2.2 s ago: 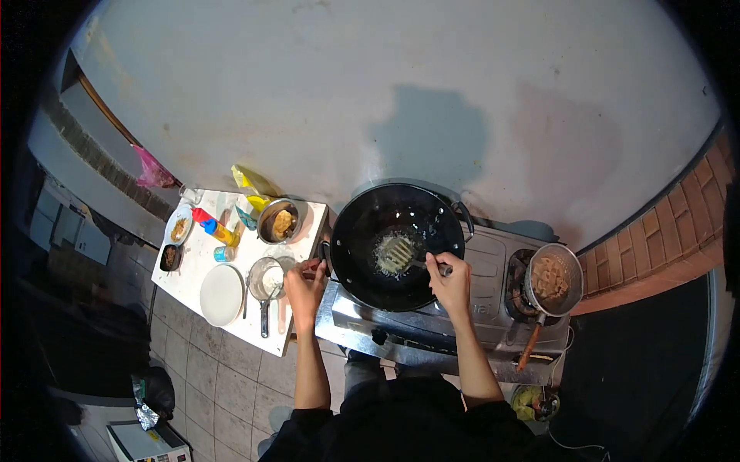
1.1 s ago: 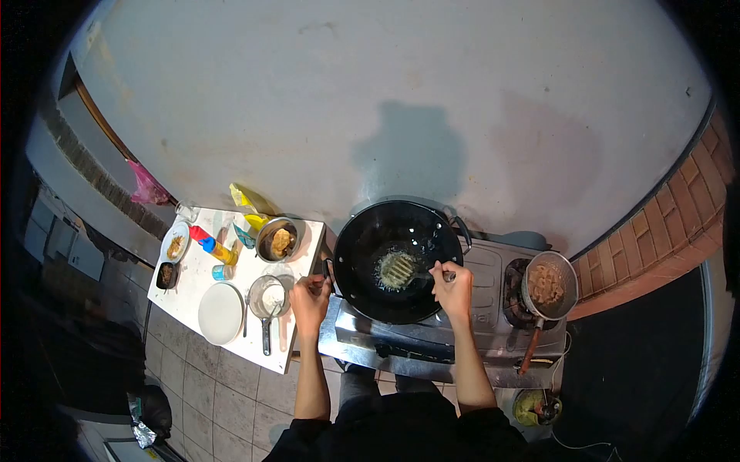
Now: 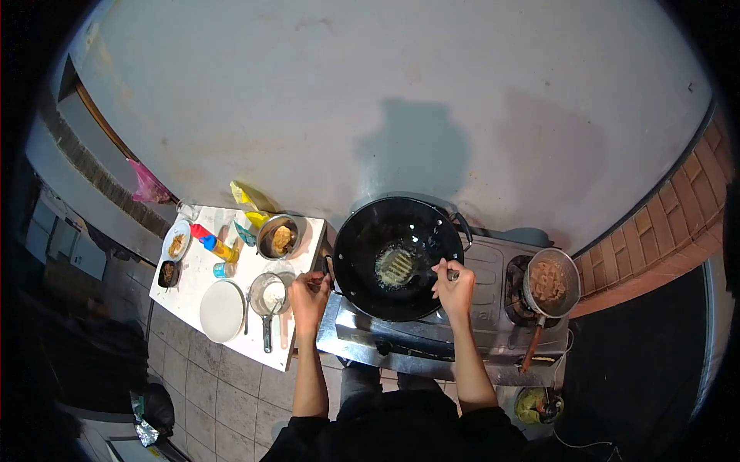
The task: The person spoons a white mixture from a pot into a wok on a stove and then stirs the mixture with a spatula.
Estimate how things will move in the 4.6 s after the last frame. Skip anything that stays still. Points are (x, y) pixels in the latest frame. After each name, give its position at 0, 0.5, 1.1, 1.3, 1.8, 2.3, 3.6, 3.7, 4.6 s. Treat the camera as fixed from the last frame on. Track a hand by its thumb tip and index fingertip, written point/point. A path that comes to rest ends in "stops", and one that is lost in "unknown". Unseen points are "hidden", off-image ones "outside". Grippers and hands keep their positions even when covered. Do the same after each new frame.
black slotted spatula: (416, 269) (418, 270) (419, 269) (422, 270) (424, 266) (427, 272) (427, 272) (427, 272) (424, 255)
right hand: (442, 260)/(436, 273) (436, 259)/(434, 273) (442, 259)/(438, 272) (449, 255)/(443, 267) (461, 247)/(453, 259) (449, 251)/(446, 264) (448, 253)/(445, 265) (446, 253)/(443, 265) (432, 267)/(434, 260)

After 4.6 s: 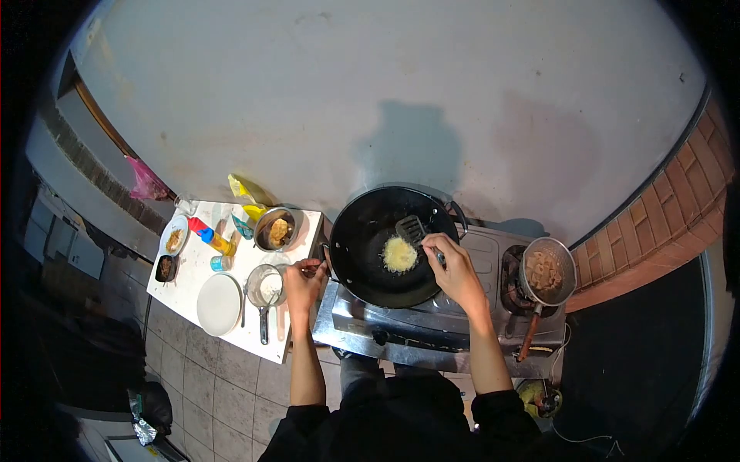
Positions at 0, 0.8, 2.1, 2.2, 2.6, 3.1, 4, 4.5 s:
black slotted spatula: (420, 239) (426, 242) (419, 254) (421, 254) (423, 255) stops
right hand: (427, 251)/(429, 244) (438, 243)/(440, 241) (433, 242)/(438, 247) (436, 242)/(441, 248) (437, 241)/(443, 247) (438, 239)/(444, 249) (436, 241)/(441, 252) (443, 236)/(445, 251)

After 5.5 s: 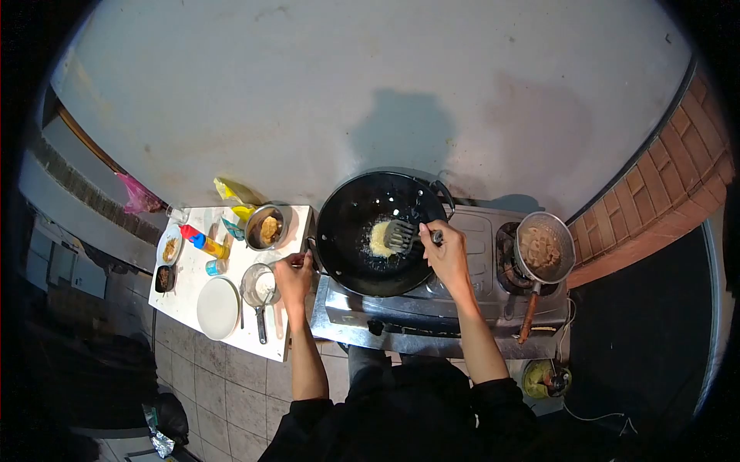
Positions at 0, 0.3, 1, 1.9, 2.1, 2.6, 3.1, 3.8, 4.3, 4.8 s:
black slotted spatula: (414, 238) (413, 232) (398, 225) (422, 226) (421, 225) (424, 223) (414, 227) (414, 230) (422, 221) (397, 239)
right hand: (422, 228)/(426, 238) (418, 226)/(424, 227) (405, 254)/(404, 247) (436, 227)/(437, 224) (430, 225)/(433, 223) (437, 223)/(440, 222) (422, 226)/(426, 225) (419, 230)/(423, 229) (432, 214)/(438, 219) (421, 225)/(420, 238)

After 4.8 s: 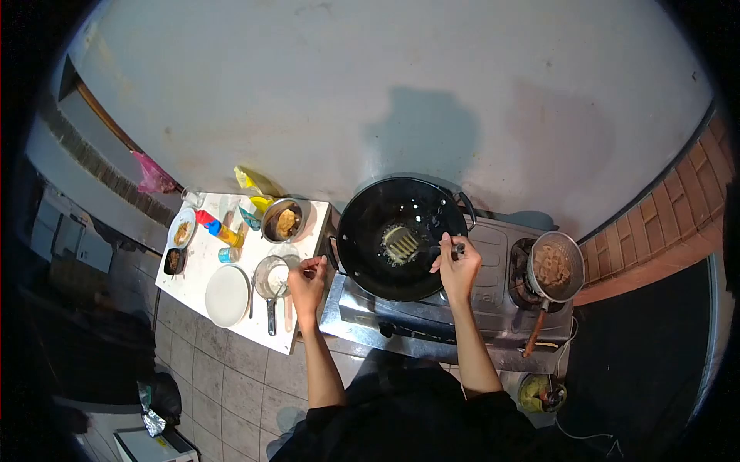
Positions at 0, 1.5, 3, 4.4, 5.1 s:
right hand: (445, 235)/(442, 248) (419, 257)/(424, 264) (432, 251)/(434, 255) (431, 255)/(438, 263) (432, 256)/(438, 264)

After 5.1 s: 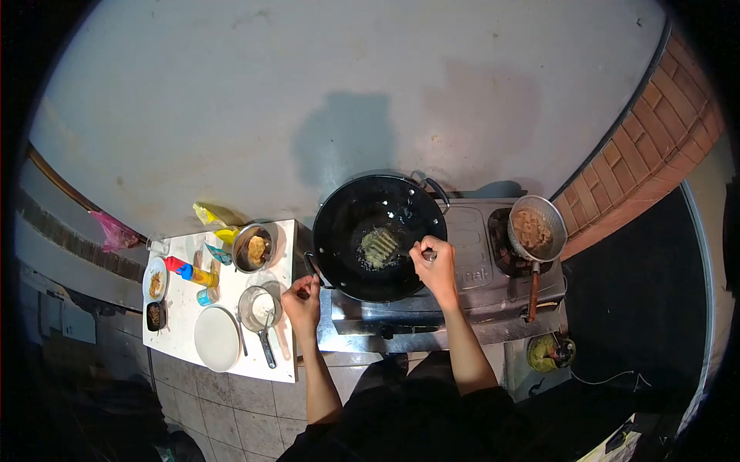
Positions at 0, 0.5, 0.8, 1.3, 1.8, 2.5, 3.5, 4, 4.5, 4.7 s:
right hand: (415, 247)/(423, 254) (410, 250)/(419, 259) (412, 250)/(421, 259) (406, 249)/(414, 255) (409, 244)/(416, 251) (413, 247)/(420, 253) (416, 234)/(425, 247) (412, 229)/(421, 236) (420, 243)/(423, 257) (415, 247)/(422, 257)

